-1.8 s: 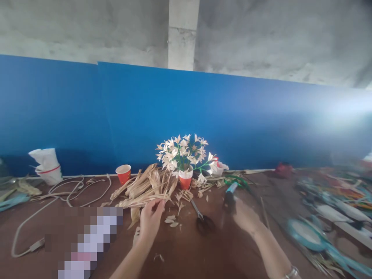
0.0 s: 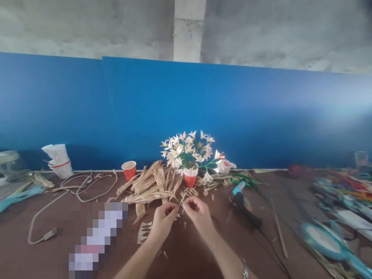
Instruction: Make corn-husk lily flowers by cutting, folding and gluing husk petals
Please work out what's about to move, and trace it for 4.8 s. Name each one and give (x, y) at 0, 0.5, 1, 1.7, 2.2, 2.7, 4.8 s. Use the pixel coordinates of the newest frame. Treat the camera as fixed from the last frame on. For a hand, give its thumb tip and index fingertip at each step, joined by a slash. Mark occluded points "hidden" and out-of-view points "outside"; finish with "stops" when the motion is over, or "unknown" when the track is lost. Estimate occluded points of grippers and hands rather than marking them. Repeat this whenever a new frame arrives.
partly assembled corn-husk lily: (180, 204) (181, 204) (181, 204) (182, 204) (183, 205) (184, 204) (175, 193)
left hand: (179, 206)/(180, 212) (180, 207)/(181, 213) (179, 208)/(182, 213) (179, 207)/(180, 212) (178, 209)/(180, 213) (184, 208)/(184, 216) (175, 200)/(174, 204)
right hand: (183, 205)/(185, 207) (184, 204)/(184, 207) (184, 204)/(184, 207) (184, 204)/(185, 205) (186, 205)/(186, 208) (187, 200)/(186, 204) (246, 214)/(244, 206)

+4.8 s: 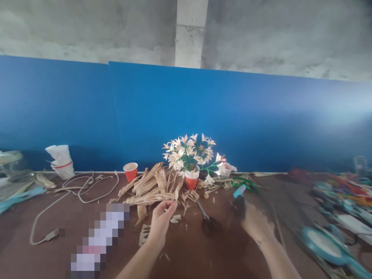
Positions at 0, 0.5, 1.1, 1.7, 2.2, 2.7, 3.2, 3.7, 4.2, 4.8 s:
black hot glue gun: (241, 206) (196, 206) (189, 210) (187, 212) (185, 212) (197, 204) stops
right hand: (247, 217)/(245, 209) (199, 214)/(198, 208) (190, 213)/(190, 214) (193, 219)/(188, 211) (191, 219)/(189, 211) (188, 211)/(188, 201) (183, 215)/(185, 201) (183, 213)/(187, 209) stops

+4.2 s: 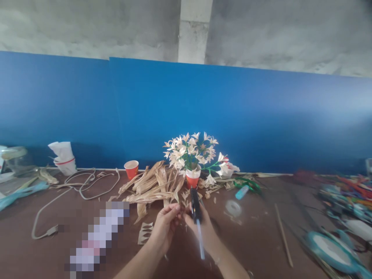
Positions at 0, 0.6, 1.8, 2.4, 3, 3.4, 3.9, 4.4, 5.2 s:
black hot glue gun: (195, 206) (195, 206) (198, 204) (199, 204) (199, 204) (203, 200) stops
partly assembled corn-husk lily: (177, 198) (178, 199) (186, 205) (186, 206) (188, 206) (191, 213) stops
left hand: (181, 206)/(180, 208) (182, 207)/(181, 211) (188, 211)/(185, 214) (189, 213)/(185, 216) (189, 212)/(186, 217) (191, 219)/(188, 223) (192, 220)/(188, 223) (188, 216)/(185, 219) (188, 216)/(186, 218)
right hand: (183, 212)/(186, 209) (183, 213)/(187, 207) (188, 207)/(188, 205) (188, 207)/(188, 206) (189, 208)/(188, 206) (194, 201)/(189, 204) (193, 210)/(192, 212) (192, 208)/(191, 209) (194, 210)/(193, 213)

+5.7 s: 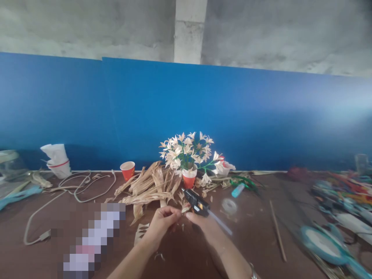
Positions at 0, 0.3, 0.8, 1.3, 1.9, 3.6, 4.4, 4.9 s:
black hot glue gun: (196, 203) (195, 205) (196, 204) (195, 204) (195, 205) hidden (187, 215) (187, 215)
partly assembled corn-husk lily: (185, 208) (185, 209) (185, 209) (184, 211) (184, 211) (184, 209) (173, 199) (173, 199)
left hand: (182, 212)/(180, 218) (182, 213)/(181, 218) (184, 214)/(180, 219) (185, 215)/(181, 219) (185, 216)/(181, 217) (181, 216)/(184, 221) (171, 206)/(174, 208) (171, 206)/(174, 209)

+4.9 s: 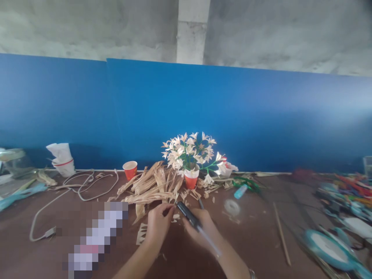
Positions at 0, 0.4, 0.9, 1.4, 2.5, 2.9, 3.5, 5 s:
black hot glue gun: (189, 215) (189, 216) (188, 216) (216, 208) (233, 209) stops
small corn-husk petal: (174, 221) (174, 221) (174, 221) (174, 221) (177, 206) (178, 202) stops
right hand: (184, 219)/(185, 225) (183, 219)/(185, 224) (186, 219)/(185, 225) (215, 214)/(216, 209) (177, 219)/(173, 218) (183, 204)/(178, 203) (184, 205)/(177, 205) (192, 197)/(191, 191)

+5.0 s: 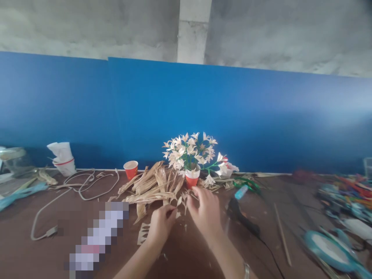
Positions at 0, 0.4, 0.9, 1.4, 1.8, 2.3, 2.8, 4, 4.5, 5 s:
black hot glue gun: (234, 209) (234, 210) (196, 213) (188, 214) (187, 214) (187, 214) (228, 210) stops
partly assembled corn-husk lily: (177, 201) (176, 197) (177, 197) (175, 198) (175, 198) (175, 197) (173, 195) (174, 198) (175, 202) (175, 203)
small corn-husk petal: (178, 215) (178, 215) (178, 215) (178, 215) (178, 215) (178, 215) (178, 215) (180, 201) stops
left hand: (175, 210)/(178, 213) (178, 203)/(178, 209) (177, 202)/(177, 208) (177, 203)/(178, 208) (178, 203)/(178, 209) (178, 203)/(178, 208) (175, 200)/(175, 205) (175, 203)/(175, 209) (177, 210)/(179, 215) (176, 210)/(179, 216)
right hand: (193, 197)/(193, 191) (240, 220)/(239, 216) (198, 215)/(197, 216) (192, 218)/(190, 218) (193, 218)/(190, 218) (193, 218)/(191, 219) (234, 217)/(233, 212) (187, 203)/(180, 203) (186, 205)/(180, 205) (186, 206)/(181, 206)

